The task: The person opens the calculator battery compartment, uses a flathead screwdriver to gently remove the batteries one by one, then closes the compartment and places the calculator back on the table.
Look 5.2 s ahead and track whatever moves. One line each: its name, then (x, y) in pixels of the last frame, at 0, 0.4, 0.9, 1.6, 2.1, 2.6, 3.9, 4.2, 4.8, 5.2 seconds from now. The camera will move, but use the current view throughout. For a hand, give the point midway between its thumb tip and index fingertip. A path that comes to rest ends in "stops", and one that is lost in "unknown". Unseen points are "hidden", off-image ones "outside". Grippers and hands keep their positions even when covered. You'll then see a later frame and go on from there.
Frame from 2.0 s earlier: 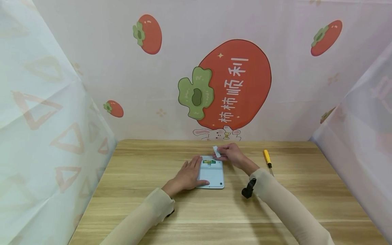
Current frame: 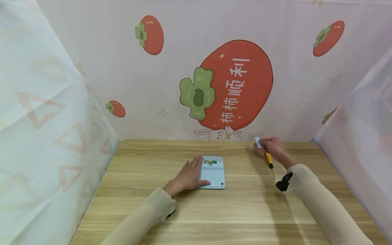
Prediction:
light blue battery cover: (258, 142) (267, 143) (276, 145) (286, 151) (287, 154) (287, 157) (288, 157) (288, 157) hidden hidden
right hand: (256, 141) (265, 141) (275, 143) (286, 149) (287, 153) (287, 156) (290, 155) (290, 156) (284, 150) (276, 148)

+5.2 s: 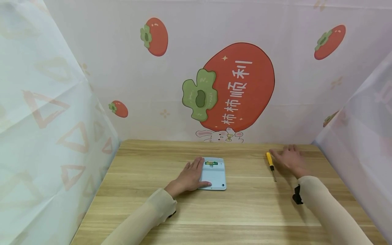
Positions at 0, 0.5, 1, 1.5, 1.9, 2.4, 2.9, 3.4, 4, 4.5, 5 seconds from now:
yellow-handled screwdriver: (271, 165) (271, 165) (271, 165) (271, 165) (269, 156) (267, 155) hidden hidden hidden (268, 149) (267, 145)
right hand: (277, 150) (270, 150) (268, 151) (268, 151) (268, 152) (268, 152) (268, 152) (268, 153) (267, 155) (267, 150) (265, 145)

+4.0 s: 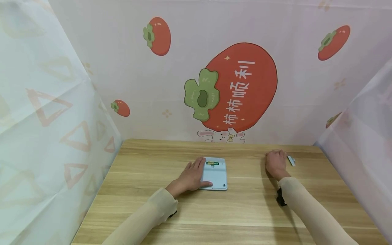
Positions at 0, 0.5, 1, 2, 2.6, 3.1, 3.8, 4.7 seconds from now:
yellow-handled screwdriver: hidden (270, 149) (269, 146) (269, 158) (263, 156) (257, 154) (250, 153) (239, 152)
right hand: (268, 156) (268, 151) (266, 146) (264, 140) (262, 138) (258, 137) (254, 136) (242, 134)

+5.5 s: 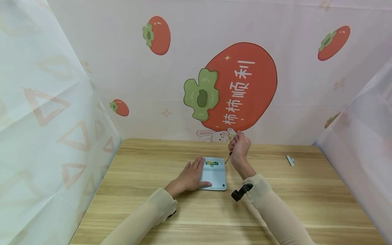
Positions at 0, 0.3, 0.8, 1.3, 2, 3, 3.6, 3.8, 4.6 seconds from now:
yellow-handled screwdriver: (232, 152) (230, 151) (226, 153) (224, 153) (222, 154) (220, 155) (218, 156) (219, 156) (223, 156)
right hand: (236, 136) (235, 136) (231, 137) (229, 138) (225, 141) (221, 140) (217, 142) (219, 142) (228, 142)

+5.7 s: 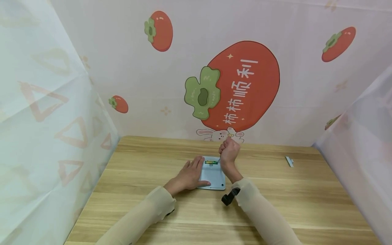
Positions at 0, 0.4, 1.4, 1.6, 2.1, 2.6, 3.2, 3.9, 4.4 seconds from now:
right hand: (225, 142) (224, 142) (222, 142) (224, 142) (227, 143) (234, 144) (219, 143) (229, 144) (232, 145)

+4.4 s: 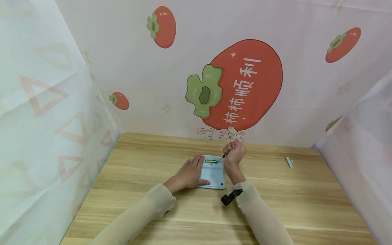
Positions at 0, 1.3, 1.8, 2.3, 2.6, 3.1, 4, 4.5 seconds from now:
right hand: (233, 144) (221, 143) (225, 143) (229, 144) (232, 144) (235, 145) (240, 146) (241, 147)

